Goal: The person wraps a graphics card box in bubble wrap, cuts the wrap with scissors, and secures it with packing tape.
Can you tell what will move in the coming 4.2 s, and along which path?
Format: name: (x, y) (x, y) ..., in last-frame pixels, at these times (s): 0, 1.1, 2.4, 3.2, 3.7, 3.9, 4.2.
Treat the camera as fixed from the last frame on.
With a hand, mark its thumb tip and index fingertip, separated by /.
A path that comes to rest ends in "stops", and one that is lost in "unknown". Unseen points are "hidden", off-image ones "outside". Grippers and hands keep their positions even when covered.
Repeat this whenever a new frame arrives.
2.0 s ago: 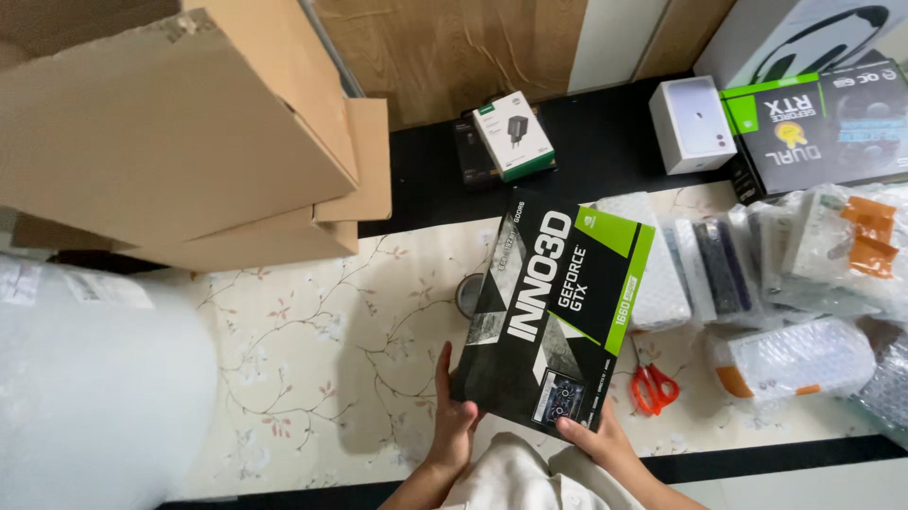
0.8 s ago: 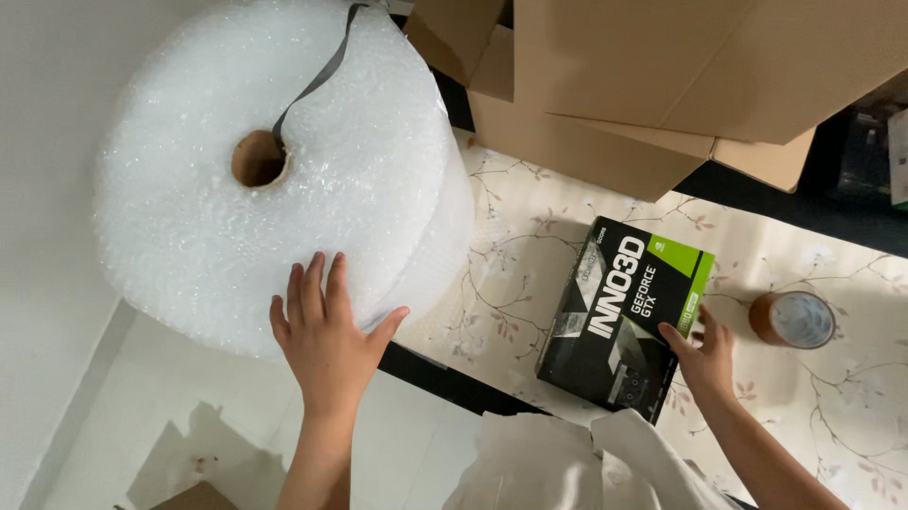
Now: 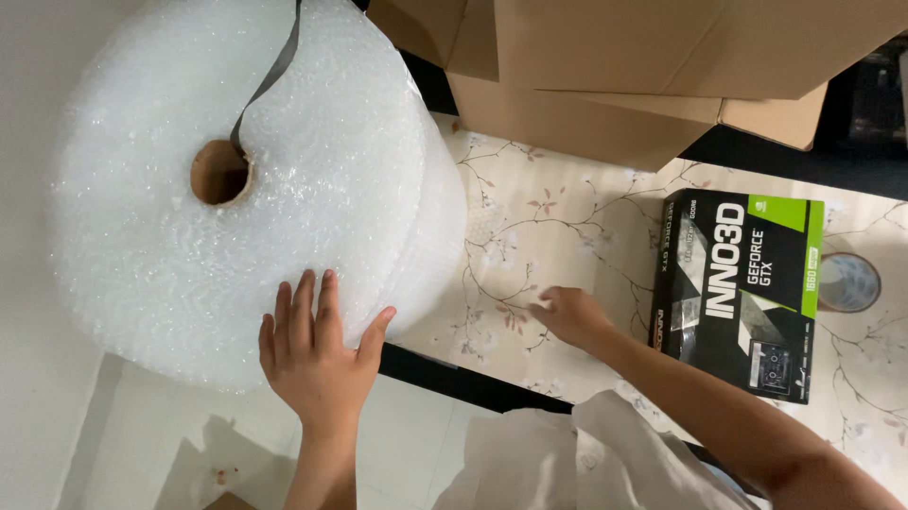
large bubble wrap roll: (255, 191) (251, 233) (211, 264) (200, 292) (204, 293) (214, 277) (235, 253)
clear bubble wrap sheet: hidden (540, 292) (620, 295) hidden hidden hidden (644, 252)
left hand: (389, 306)/(328, 278) (171, 445)/(157, 373) (244, 430)/(174, 400) (329, 361)/(245, 343) (258, 430)/(182, 398) (318, 418)/(266, 384) (312, 425)/(292, 385)
right hand: (527, 306)/(539, 301) (592, 311)/(598, 324) (740, 302)/(745, 319) unknown

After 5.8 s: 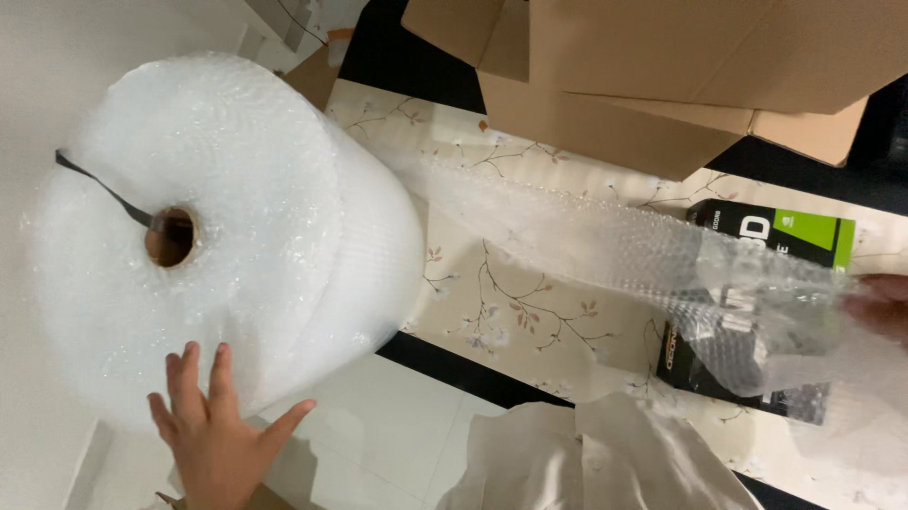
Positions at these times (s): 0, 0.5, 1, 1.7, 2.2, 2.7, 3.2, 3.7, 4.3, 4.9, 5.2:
black and green graphics card box: (756, 309) (756, 309) (756, 309) (891, 280) outside (742, 370) (761, 399) (786, 408) (783, 408) (793, 388) (777, 347)
large bubble wrap roll: (224, 241) (242, 250) stops
clear bubble wrap sheet: (674, 276) (663, 342) (621, 359) (664, 337) (654, 317) (609, 309) (611, 309) (650, 319) (666, 326) (761, 333) (712, 308)
left hand: (312, 406)/(222, 349) (539, 294)/(546, 295) (500, 340)/(444, 328) (684, 350)/(673, 297) (709, 288)/(673, 238) (580, 285)/(560, 241) (573, 282)/(563, 238) (703, 388)/(680, 321) (716, 400)/(687, 327) (686, 384)/(691, 345) (773, 444)/(730, 331)
right hand: (835, 306)/(844, 281) (750, 505)/(703, 429) (824, 340)/(814, 348) outside outside (803, 363)/(778, 321) (829, 396)/(813, 346) (898, 507)/(883, 504) (876, 463)/(858, 472) (865, 444)/outside (774, 369)/(802, 388)

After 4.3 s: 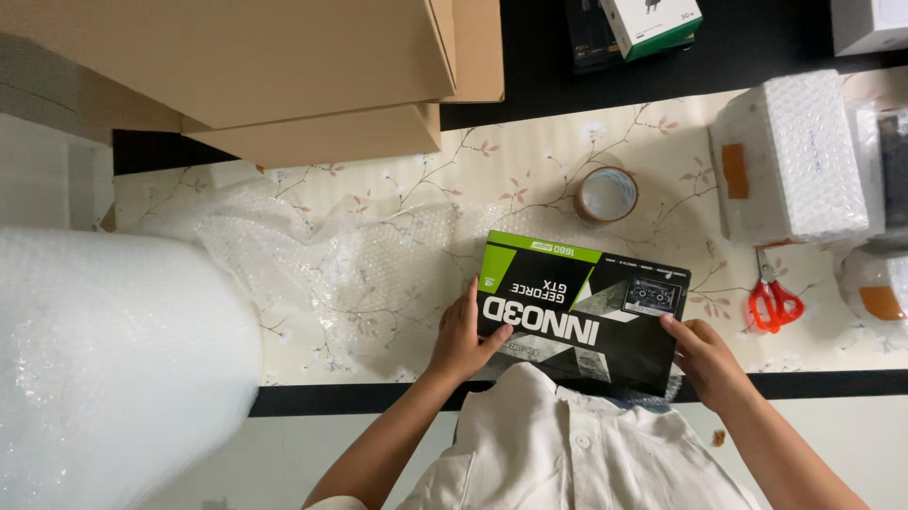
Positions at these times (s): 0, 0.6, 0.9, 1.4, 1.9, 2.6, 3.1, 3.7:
black and green graphics card box: (582, 309) (532, 300) (457, 284) (352, 266) (396, 269) (394, 270) (334, 252) (407, 247)
clear bubble wrap sheet: (454, 283) (437, 274) (386, 269) (355, 257) (384, 276) (392, 275) (326, 263) (399, 252)
left hand: (514, 330)/(475, 275) (468, 330)/(458, 295) (403, 378)/(410, 285) (291, 286)/(297, 273) (311, 268)/(305, 269) (293, 264)/(279, 251) (291, 272)/(309, 261) (321, 275)/(305, 249)
right hand: (669, 321)/(671, 332) (570, 326)/(606, 327) (461, 299)/(485, 306) (318, 304)/(296, 275) (419, 319)/(408, 271) (434, 282)/(449, 250) (277, 305)/(261, 257) (450, 258)/(457, 231)

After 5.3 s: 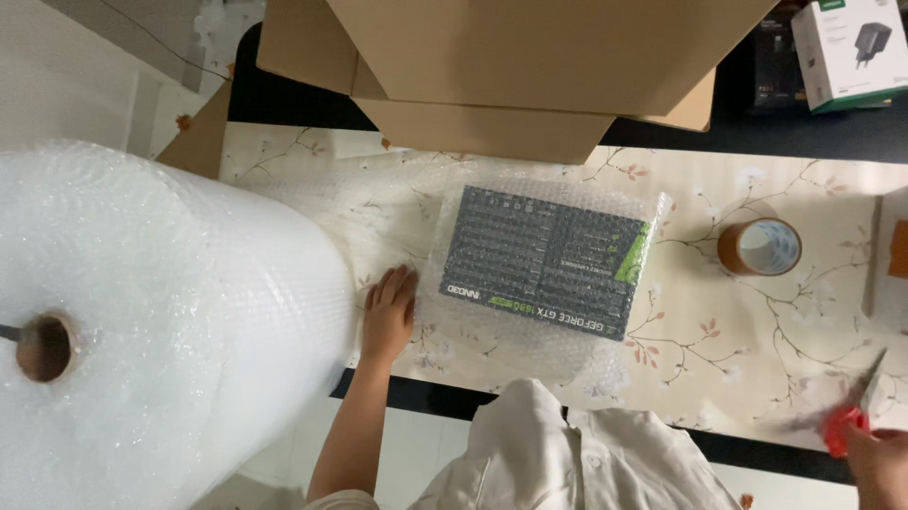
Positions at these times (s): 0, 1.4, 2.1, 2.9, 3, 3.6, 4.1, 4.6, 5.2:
red-handled scissors: (856, 417) (377, 345) (372, 323) (371, 313) (368, 316) (359, 300) (360, 312) (358, 316) (360, 335)
left hand: (410, 298)/(414, 273) (401, 273)/(403, 279) (397, 264)/(396, 269) (400, 270)/(397, 275) (400, 269)/(396, 275) (401, 270)/(397, 277) (385, 265)/(395, 277) (397, 269)/(399, 278) (395, 268)/(397, 276)
right hand: (837, 427)/(866, 438) (404, 341)/(404, 344) (399, 319)/(398, 323) (391, 311)/(393, 319) (389, 312)/(391, 321) (383, 296)/(392, 306) (386, 308)/(389, 320) (385, 317)/(391, 323) (381, 338)/(387, 343)

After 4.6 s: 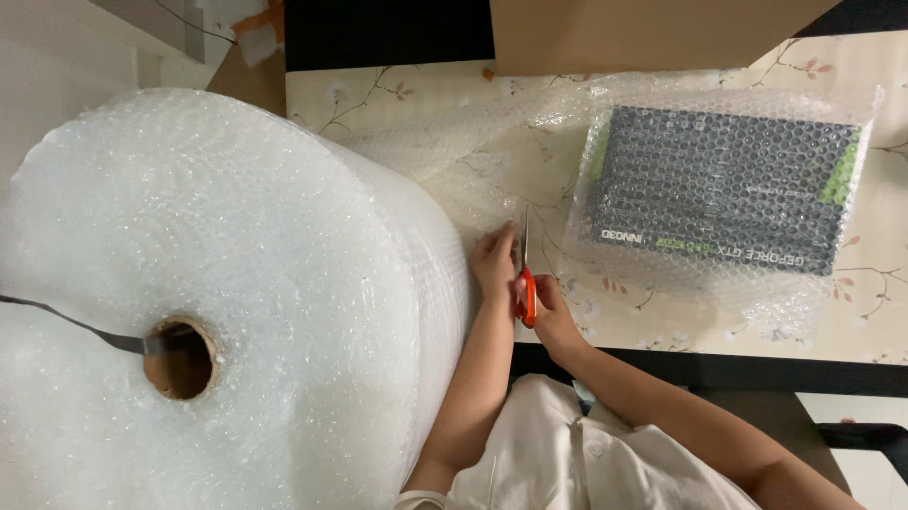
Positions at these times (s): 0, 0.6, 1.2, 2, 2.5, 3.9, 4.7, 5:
red-handled scissors: (526, 279) (531, 301) (532, 267) (532, 233) (533, 226) (536, 170) (547, 170) (558, 204)
left hand: (516, 223)/(515, 234) (515, 223)/(515, 232) (515, 224)/(514, 238) (516, 226)/(516, 239) (513, 226)/(515, 237) (510, 230)/(508, 247) (511, 231)/(506, 251) (497, 236)/(500, 246)
right hand: (521, 278)/(521, 285) (521, 303)/(522, 308) (530, 263)/(524, 276) (524, 230)/(529, 240) (529, 223)/(529, 235) (524, 171)/(538, 186) (540, 170)/(546, 190) (552, 194)/(549, 224)

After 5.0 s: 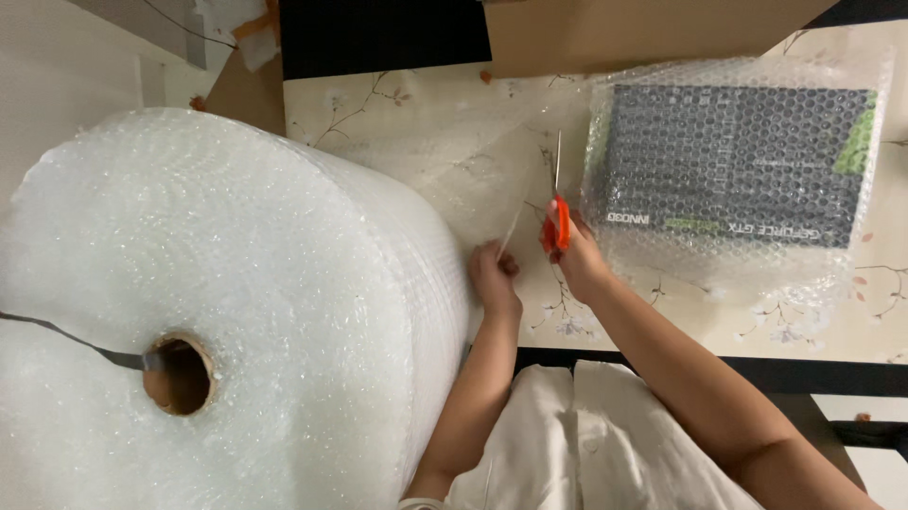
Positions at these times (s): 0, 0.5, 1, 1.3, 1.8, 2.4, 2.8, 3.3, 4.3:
black and green graphics card box: (738, 164) (738, 164) (738, 164) (738, 164) (738, 164) (738, 164) (738, 164) (834, 168) outside
red-handled scissors: (556, 207) (553, 165) (554, 188) (552, 170) (549, 182) (557, 149) (529, 187) (888, 298) outside
clear bubble wrap sheet: (735, 173) (735, 173) (735, 173) (735, 173) (735, 173) (735, 173) (735, 173) (816, 183) outside
left hand: (496, 240)/(499, 250) (482, 248)/(498, 249) (483, 248)/(499, 250) (486, 249)/(498, 251) (481, 249)/(494, 251) (476, 254)/(497, 249) (474, 251)/(492, 244) (582, 212)/(550, 207) (624, 219)/(611, 231)
right hand: (550, 198)/(548, 227) (543, 162)/(543, 194) (544, 188)/(540, 214) (541, 170)/(546, 190) (538, 181)/(548, 201) (542, 141)/(549, 174) (515, 196)/(530, 204) (861, 320)/(887, 302) outside

